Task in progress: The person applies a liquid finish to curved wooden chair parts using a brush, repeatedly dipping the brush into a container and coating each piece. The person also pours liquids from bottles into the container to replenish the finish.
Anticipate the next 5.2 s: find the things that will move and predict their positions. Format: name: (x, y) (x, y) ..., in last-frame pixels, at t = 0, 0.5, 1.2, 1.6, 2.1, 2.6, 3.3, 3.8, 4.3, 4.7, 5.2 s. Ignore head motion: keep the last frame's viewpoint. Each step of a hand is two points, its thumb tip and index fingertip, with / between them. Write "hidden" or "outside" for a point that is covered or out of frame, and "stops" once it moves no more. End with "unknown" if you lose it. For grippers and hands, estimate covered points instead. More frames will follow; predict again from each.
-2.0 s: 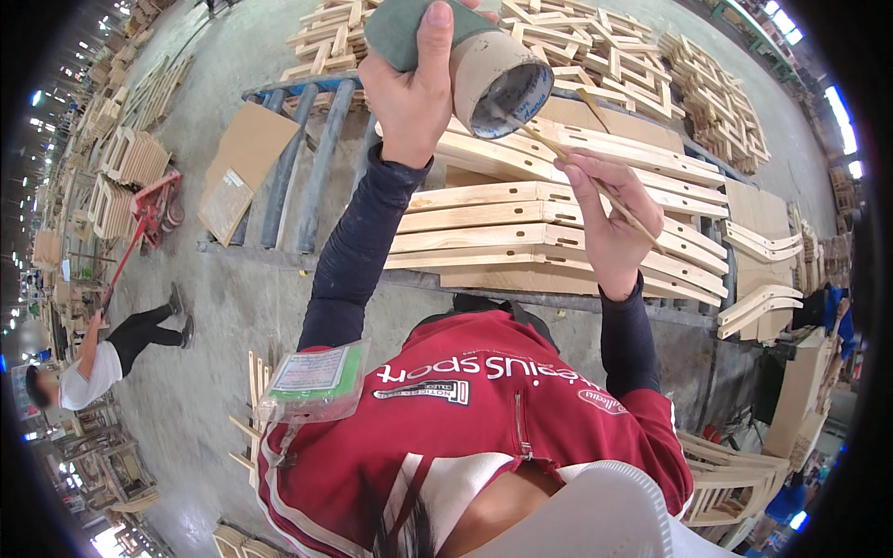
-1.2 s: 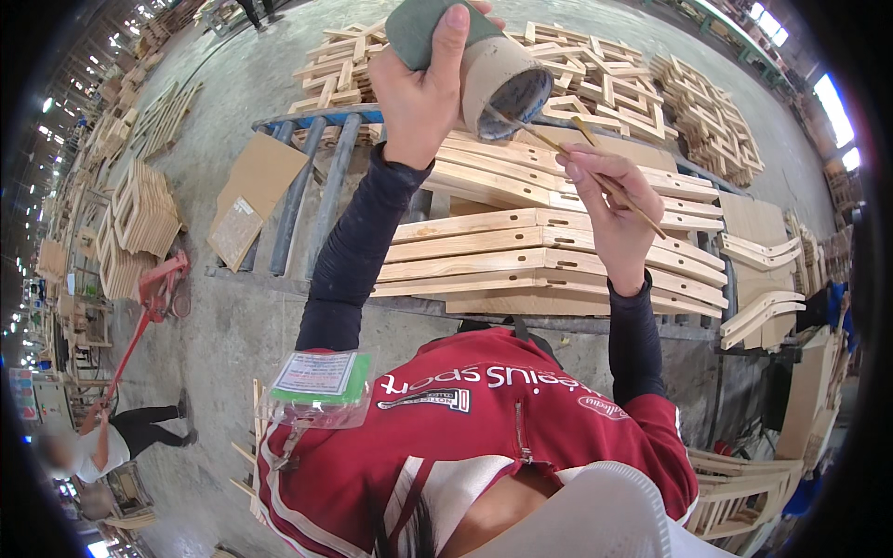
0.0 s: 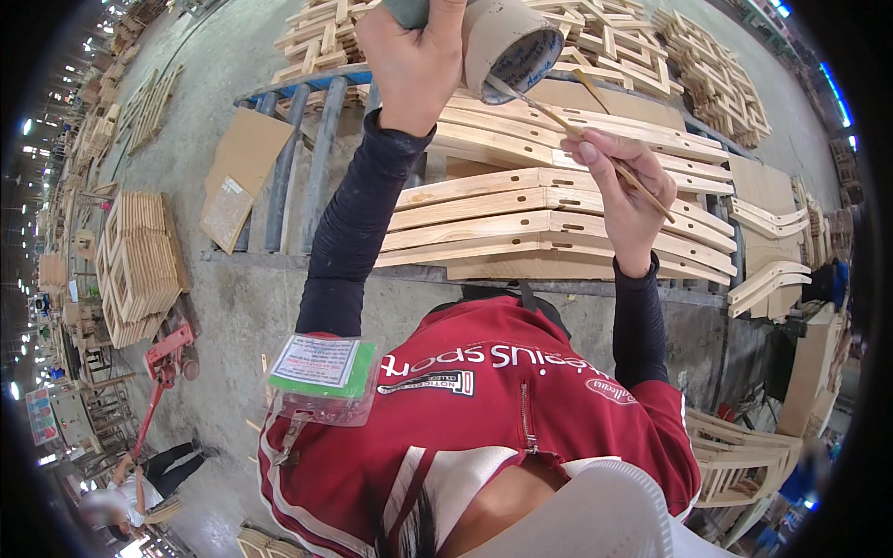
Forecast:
green container with tape-roll rim: (477, 31) (476, 46) (470, 108) (432, 155) (405, 199) (410, 199) (402, 208) (404, 202) (439, 141) (420, 124) (406, 94)
thin stick brush: (586, 139) (577, 136) (556, 140) (591, 141) (575, 142) (579, 139) (555, 119) (572, 119) (538, 175) stops
left hand: outside outside/(463, 6) (448, 75)/(463, 80) (409, 127)/(424, 131) (384, 170)/(390, 174) (389, 170)/(395, 173) (376, 182)/(389, 185) (381, 174)/(393, 177) (417, 103)/(433, 103) (383, 87)/(408, 71) (350, 56)/(381, 39)
right hand: (587, 148)/(585, 140) (581, 133)/(571, 129) (568, 141)/(563, 137) (590, 130)/(590, 134) (577, 134)/(577, 139) (577, 131)/(578, 139) (546, 115)/(557, 118) (565, 117)/(568, 118) (525, 172)/(530, 170) (544, 178)/(550, 175) (543, 182)/(549, 176)

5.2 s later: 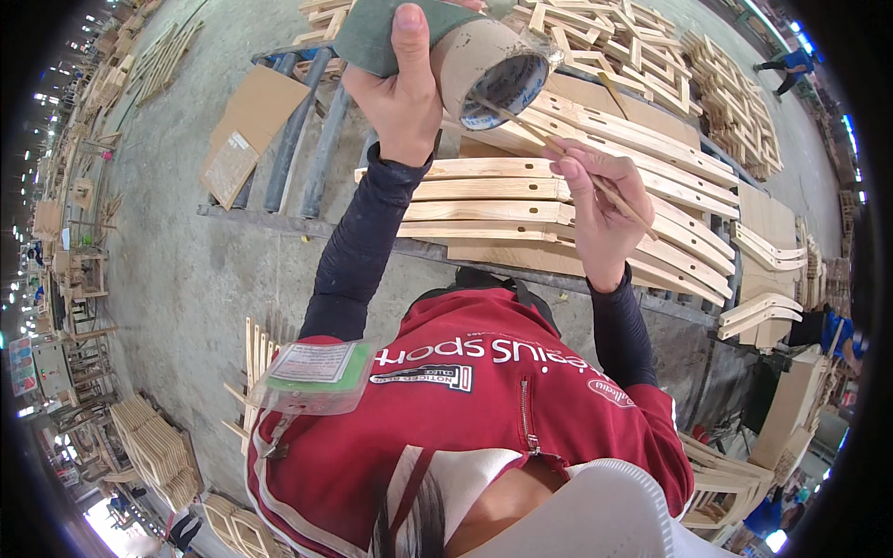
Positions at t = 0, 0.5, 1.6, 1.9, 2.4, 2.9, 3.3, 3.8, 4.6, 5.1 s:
green container with tape-roll rim: (449, 53) (440, 36) (423, 13) (431, 12) outside outside outside (431, 2) (470, 133) (425, 198)
thin stick brush: (569, 158) (558, 162) (573, 131) (583, 123) (589, 124) (584, 134) (590, 118) (566, 133) (559, 168) (586, 159)
left hand: (402, 4)/outside outside outside outside outside outside outside outside (438, 104)/(452, 109) (399, 166)/(418, 174)
right hand: (570, 164)/(575, 159) (558, 180)/(557, 173) (570, 143)/(573, 121) (582, 134)/(583, 111) (592, 140)/(589, 120) (573, 142)/(579, 124) (582, 126)/(588, 110) (564, 144)/(564, 125) (580, 165)/(573, 170) (594, 153)/(594, 159)

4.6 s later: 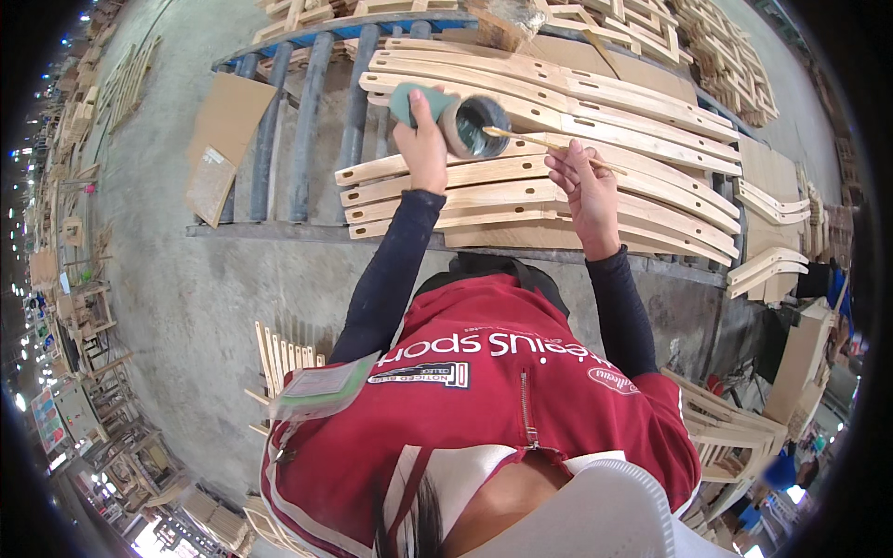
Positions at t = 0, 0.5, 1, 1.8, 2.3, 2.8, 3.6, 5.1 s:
green container with tape-roll rim: (451, 119) (413, 192) (421, 185) (418, 192) (403, 203) (406, 203) (442, 161) (482, 178)
thin stick brush: (553, 148) (579, 126) (583, 128) (566, 104) (558, 96) (563, 93) (546, 217) (626, 59)
left hand: (411, 93)/(427, 94) (379, 164)/(401, 167) (388, 157)/(411, 160) (384, 163)/(404, 165) (367, 178)/(390, 175) (368, 179)/(393, 175) (413, 122)/(437, 117) (447, 149)/(459, 153)
right hand: (576, 143)/(568, 148) (587, 120)/(588, 126) (585, 118)/(587, 125) (554, 100)/(563, 104) (546, 92)/(561, 96) (555, 90)/(563, 93) (548, 222)/(540, 212) (604, 68)/(605, 65)

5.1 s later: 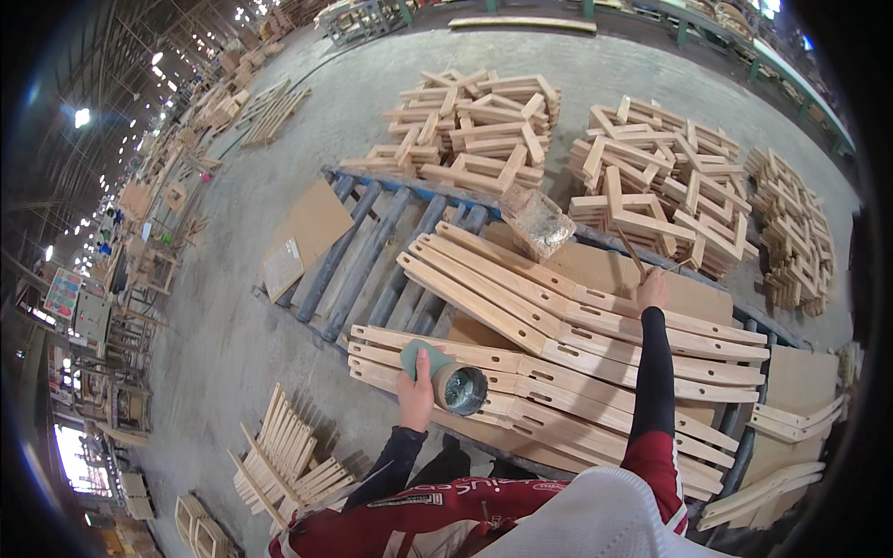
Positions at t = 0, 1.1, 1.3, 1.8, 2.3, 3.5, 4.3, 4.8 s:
green container with tape-roll rim: (444, 379) (376, 390) (362, 365) (345, 382) (362, 379) (307, 337) (280, 447) (246, 505)
thin stick brush: (670, 269) (503, 492) (489, 514) (475, 502) (458, 557) outside (559, 519) outside
flat wooden spatula: (632, 254) (469, 416) (456, 435) (473, 392) (458, 416) (467, 355) (529, 296) (465, 366)
left hand: (420, 349)/(439, 352) (347, 365)/(370, 362) (331, 340)/(354, 326) (291, 347)/(355, 326) (274, 332)/(348, 310) (176, 267)/(259, 244) (79, 467)/(166, 390) unknown
right hand: (645, 278)/(647, 275) (474, 487)/(469, 470) (465, 514)/(444, 498) (473, 516)/(431, 494) (453, 557)/(418, 535) outside/(402, 552) (548, 511)/(537, 516) outside/(455, 542)

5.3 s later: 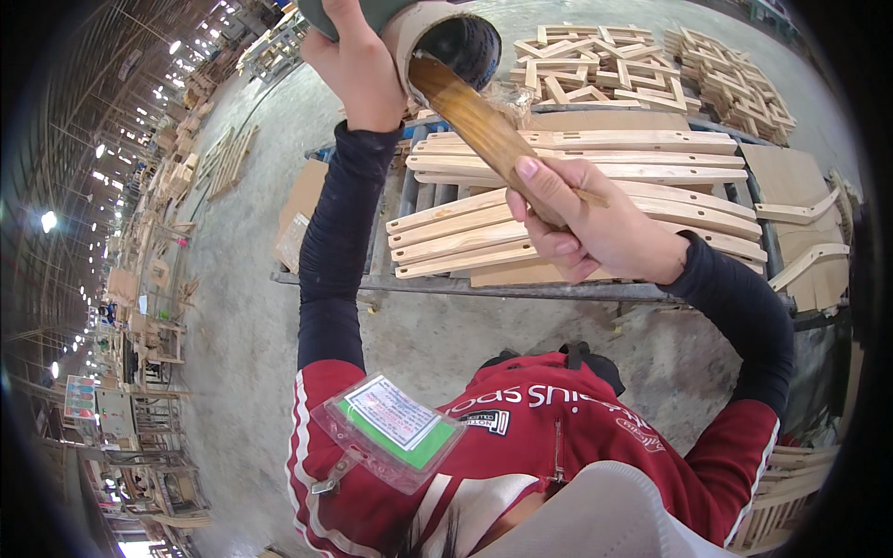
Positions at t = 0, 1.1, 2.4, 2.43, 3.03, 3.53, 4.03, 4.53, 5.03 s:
green container with tape-roll rim: (412, 35) (434, 119) (492, 114) (495, 114) (496, 103) (496, 90) hidden hidden hidden
thin stick brush: (586, 195) hidden (669, 216) (671, 214) (668, 210) (665, 207) (520, 243) (591, 233) (562, 220)
flat wooden spatula: (486, 134) (542, 172) (710, 176) (711, 176) (703, 177) (696, 178) (510, 202) (451, 226) (475, 238)
left hand: outside (383, 93)/(410, 83) (473, 79)/(488, 91) (474, 78)/(488, 90) (475, 87)/(468, 97) (474, 84)/(462, 85) (504, 223)/(507, 223) (446, 230)/(452, 233) (471, 246)/(478, 246)
right hand: (524, 156)/(526, 219) (569, 213)/(582, 244) (711, 219)/(707, 226) (711, 215)/(708, 221) unknown

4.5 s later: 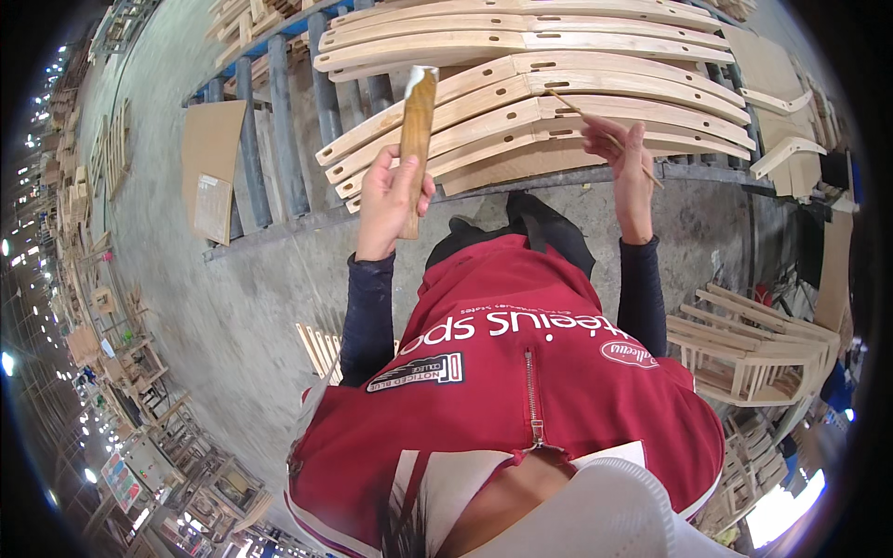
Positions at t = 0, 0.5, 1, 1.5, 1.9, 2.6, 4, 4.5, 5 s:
thin stick brush: (607, 137) (577, 126) (561, 118) (549, 119) (565, 70) (540, 62) (500, 54) (510, 47) (533, 39)
flat wooden spatula: (416, 146) (457, 158) (469, 160) (468, 152) (428, 146) (417, 163) (405, 165) (409, 162) (413, 162)
left hand: (411, 154)/(418, 154) (456, 173)/(462, 167) (465, 184)/(471, 170) (466, 173)/(469, 165) (432, 153)/(436, 152) (422, 173)/(425, 173) (409, 174)/(414, 174) (413, 170)/(418, 173) (416, 171)/(421, 168)
right hand: (636, 124)/(591, 116) (577, 122)/(568, 112) (564, 114)/(554, 109) (553, 107)/(541, 112) (552, 59)/(553, 63) (531, 49)/(535, 59) (491, 55)/(497, 54) (494, 53)/(503, 50) (527, 35)/(524, 37)

